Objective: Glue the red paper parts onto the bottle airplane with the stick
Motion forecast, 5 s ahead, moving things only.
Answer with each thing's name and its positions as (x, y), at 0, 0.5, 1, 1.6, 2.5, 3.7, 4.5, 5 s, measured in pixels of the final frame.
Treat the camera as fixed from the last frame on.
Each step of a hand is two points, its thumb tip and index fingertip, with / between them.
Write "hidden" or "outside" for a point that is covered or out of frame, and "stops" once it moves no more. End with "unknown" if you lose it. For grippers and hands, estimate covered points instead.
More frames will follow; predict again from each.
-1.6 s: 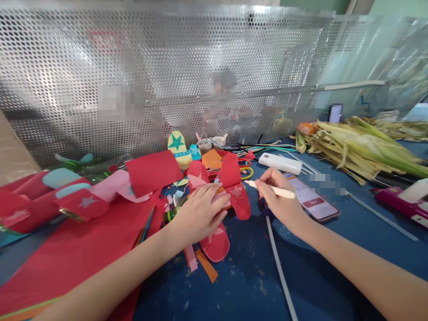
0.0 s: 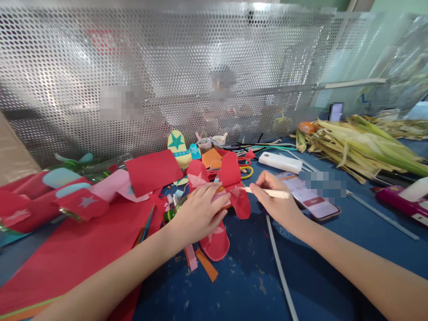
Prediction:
right hand: (250, 186)/(261, 192) (249, 188)/(253, 190) (247, 188)/(255, 193) stops

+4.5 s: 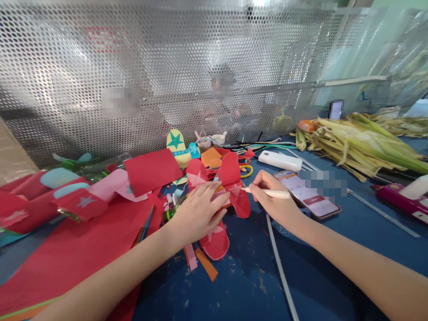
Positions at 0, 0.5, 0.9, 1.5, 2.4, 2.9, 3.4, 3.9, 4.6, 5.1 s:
right hand: (250, 186)/(259, 191) (248, 186)/(257, 192) (247, 186)/(252, 192) (246, 190)/(253, 196) stops

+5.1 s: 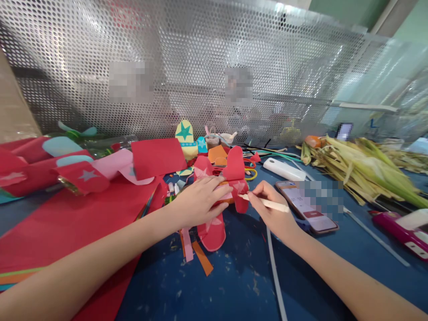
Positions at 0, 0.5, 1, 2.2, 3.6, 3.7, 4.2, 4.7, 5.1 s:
white marker pen: (264, 202) (264, 201) (266, 201) (266, 201) (266, 200) (271, 199) (272, 199) (279, 199) (275, 200)
left hand: (228, 203)/(229, 191) (228, 203)/(229, 191) (227, 203)/(228, 192) (227, 203)/(229, 191) (228, 203)/(229, 192) (228, 203)/(229, 191) (222, 197)/(229, 190) (232, 205)/(232, 205) (243, 233)/(245, 211)
right hand: (248, 194)/(256, 201) (249, 193)/(257, 201) (251, 191)/(258, 200) (250, 191)/(258, 200) (250, 191)/(258, 200) (256, 187)/(264, 198) (256, 188)/(259, 196) (266, 185)/(269, 197) (259, 188)/(265, 198)

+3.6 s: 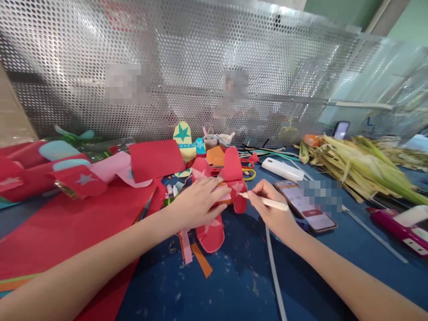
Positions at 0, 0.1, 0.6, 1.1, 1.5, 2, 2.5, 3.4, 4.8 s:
white marker pen: (264, 201) (269, 199) (270, 199) (277, 199) (273, 200) (269, 203) stops
left hand: (227, 204)/(227, 193) (227, 204)/(228, 192) (220, 198)/(228, 191) (231, 206)/(230, 206) (242, 234)/(244, 212) stops
right hand: (248, 192)/(256, 200) (254, 187)/(262, 198) (254, 189)/(258, 196) (264, 185)/(267, 197) (257, 188)/(264, 198) (254, 192)/(266, 204) stops

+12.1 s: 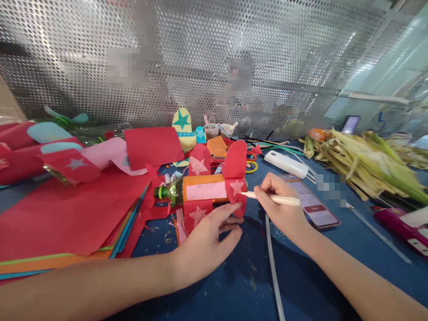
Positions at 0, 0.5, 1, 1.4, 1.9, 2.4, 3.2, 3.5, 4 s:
white marker pen: (270, 197) (296, 187) (268, 199) stops
right hand: (256, 187)/(268, 199) (286, 169)/(287, 187) (250, 192)/(261, 198) stops

